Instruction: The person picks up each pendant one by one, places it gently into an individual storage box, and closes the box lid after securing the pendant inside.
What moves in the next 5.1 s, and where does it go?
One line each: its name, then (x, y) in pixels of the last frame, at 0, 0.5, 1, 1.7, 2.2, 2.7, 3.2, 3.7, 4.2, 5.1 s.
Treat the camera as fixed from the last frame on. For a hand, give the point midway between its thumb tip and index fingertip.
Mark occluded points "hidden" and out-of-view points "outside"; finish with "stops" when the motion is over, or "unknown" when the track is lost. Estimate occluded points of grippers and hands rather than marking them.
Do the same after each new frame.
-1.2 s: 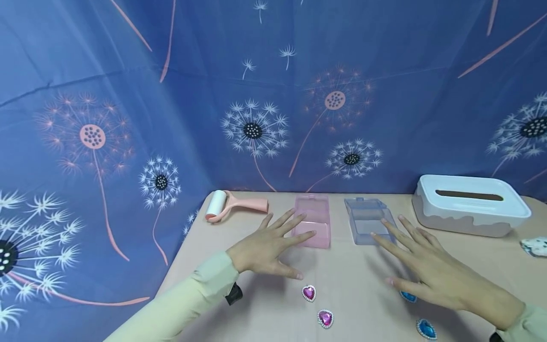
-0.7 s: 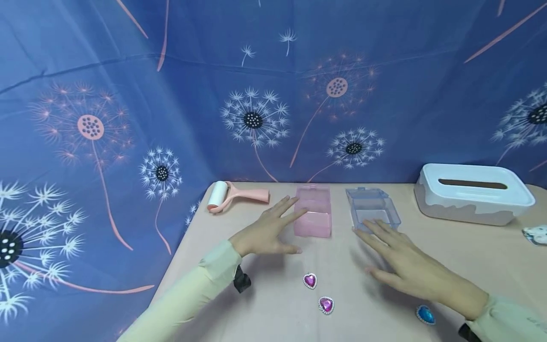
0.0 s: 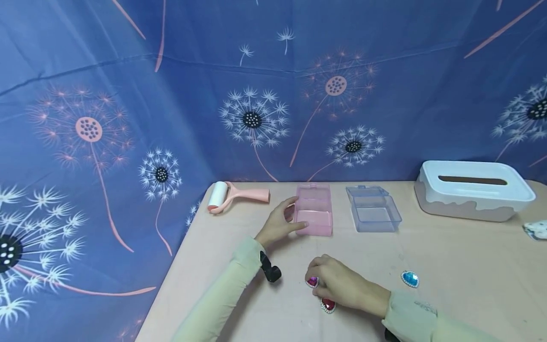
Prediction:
pink heart pendant: (313, 281) (314, 281) (312, 274) (310, 219) (308, 206) (306, 210) (304, 215) stops
right hand: (316, 291) (320, 291) (315, 282) (313, 224) (309, 210) (307, 216) (310, 221) (312, 221) (313, 216) (330, 296)

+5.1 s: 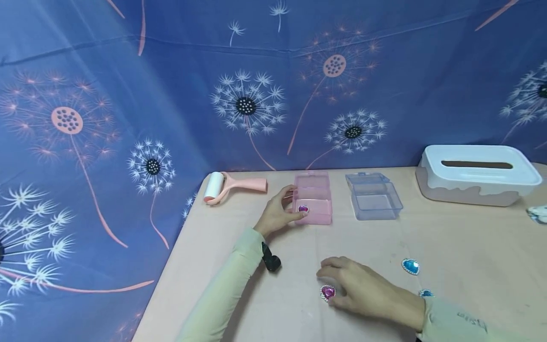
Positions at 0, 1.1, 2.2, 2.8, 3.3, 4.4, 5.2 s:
pink heart pendant: (328, 293) (329, 298) (339, 231) (322, 193) (317, 199) (316, 207) (318, 210)
right hand: (329, 288) (333, 308) (338, 235) (323, 197) (319, 206) (322, 212) (323, 206)

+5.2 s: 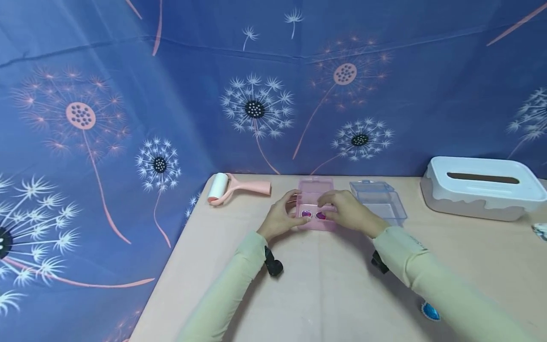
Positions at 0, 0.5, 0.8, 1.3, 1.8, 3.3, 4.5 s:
blue heart pendant: hidden (415, 278) (415, 278) (415, 278) (417, 278) (414, 221) (372, 201)
left hand: (311, 207) (309, 203) (315, 184) (387, 198) (380, 203) stops
right hand: (327, 212) (382, 249) (425, 264) (425, 272) (419, 283) (419, 224) (377, 203)

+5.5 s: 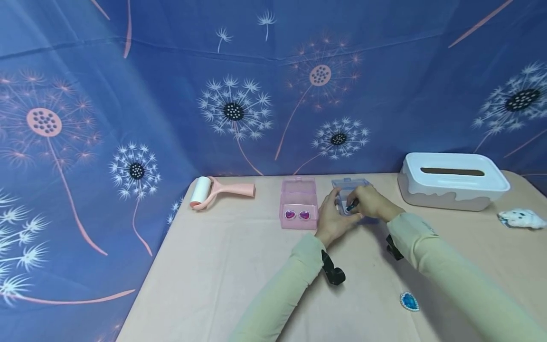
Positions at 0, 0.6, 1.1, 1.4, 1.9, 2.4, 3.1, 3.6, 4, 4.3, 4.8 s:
blue heart pendant: (409, 302) (409, 302) (409, 302) (408, 301) (407, 302) (398, 244) (373, 196) (364, 201) (364, 204) (365, 206) (368, 209)
right hand: (355, 212) (382, 214) (399, 297) (407, 312) (407, 311) (400, 250) (375, 199) (367, 208) (370, 210) (370, 211) (368, 198)

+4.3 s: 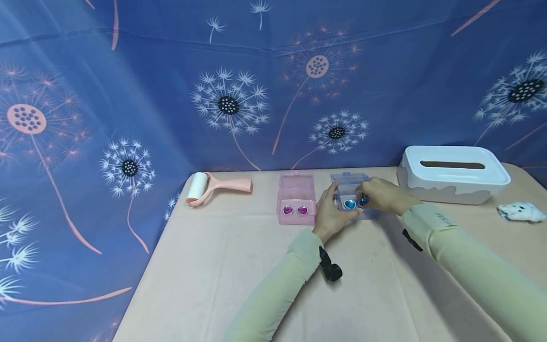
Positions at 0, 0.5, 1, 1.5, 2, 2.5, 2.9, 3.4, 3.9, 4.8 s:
left hand: (356, 196) (356, 196) (357, 196) (357, 198) (357, 198) (356, 195) (359, 190) (357, 193) (357, 194) (298, 192)
right hand: (369, 207) (367, 193) (379, 169) (381, 159) (381, 164) (381, 182) (380, 194) (379, 198) (377, 199) (372, 161)

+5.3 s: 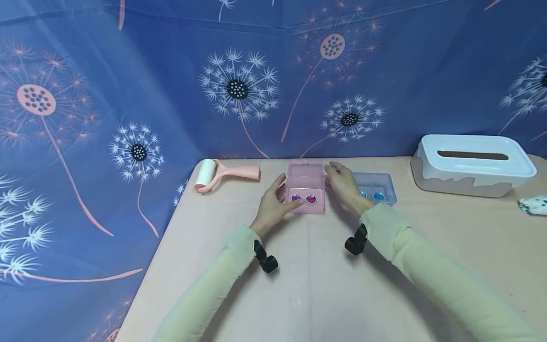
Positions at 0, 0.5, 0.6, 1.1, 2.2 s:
right hand: (335, 163) (328, 168) (327, 165) (326, 151) (322, 179)

